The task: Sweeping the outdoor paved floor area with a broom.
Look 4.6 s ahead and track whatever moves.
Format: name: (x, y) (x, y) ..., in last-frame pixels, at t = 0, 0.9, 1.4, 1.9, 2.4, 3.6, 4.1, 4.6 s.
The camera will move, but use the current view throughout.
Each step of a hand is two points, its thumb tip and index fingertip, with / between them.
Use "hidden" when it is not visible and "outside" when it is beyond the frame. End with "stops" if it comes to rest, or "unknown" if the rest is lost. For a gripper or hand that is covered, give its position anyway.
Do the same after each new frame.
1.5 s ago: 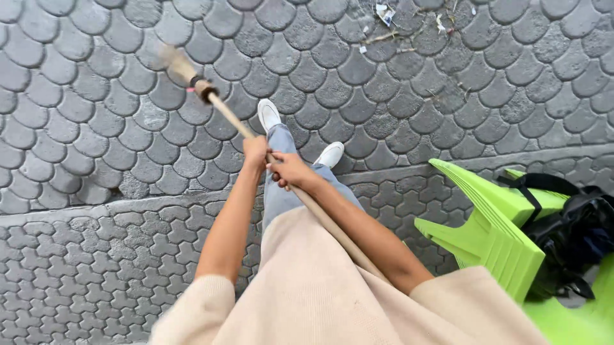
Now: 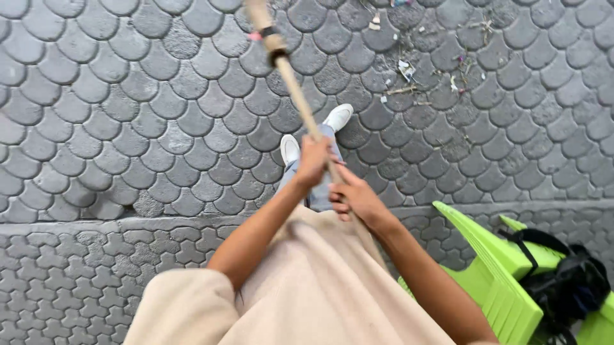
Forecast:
straw broom with wooden handle: (303, 109) (395, 46) (354, 78) (306, 157) (252, 243) (315, 103) (308, 46) (361, 61)
left hand: (325, 138)/(323, 140) (411, 84)/(403, 87) (351, 121)/(353, 128) (274, 197)/(278, 189) (247, 265)/(249, 258) (316, 121)/(324, 134) (305, 94)/(311, 107) (345, 89)/(348, 105)
right hand: (330, 189)/(334, 163) (423, 131)/(426, 111) (367, 107)/(362, 109) (314, 181)/(315, 184) (238, 260)/(245, 260) (303, 119)/(305, 117) (290, 79)/(301, 66) (351, 81)/(347, 86)

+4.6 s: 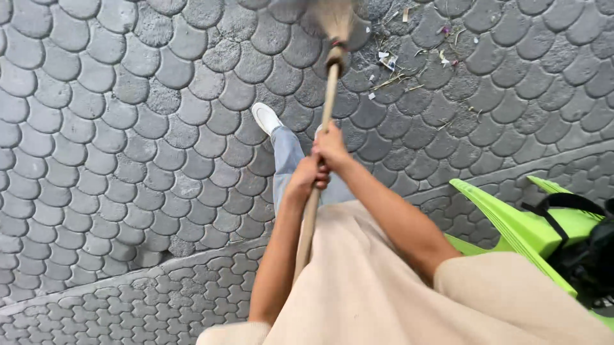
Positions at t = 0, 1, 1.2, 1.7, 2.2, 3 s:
straw broom with wooden handle: (326, 113) (274, 89) (173, 80) (295, 70) (167, 81) (173, 17)
left hand: (315, 151)/(322, 166) (254, 136)/(261, 150) (171, 143)/(180, 154) (272, 113)/(278, 127) (166, 115)/(179, 124) (173, 74)/(186, 87)
right hand: (324, 128)/(322, 133) (262, 115)/(276, 103) (177, 110)/(183, 104) (282, 98)/(288, 92) (174, 105)/(184, 93) (171, 50)/(180, 38)

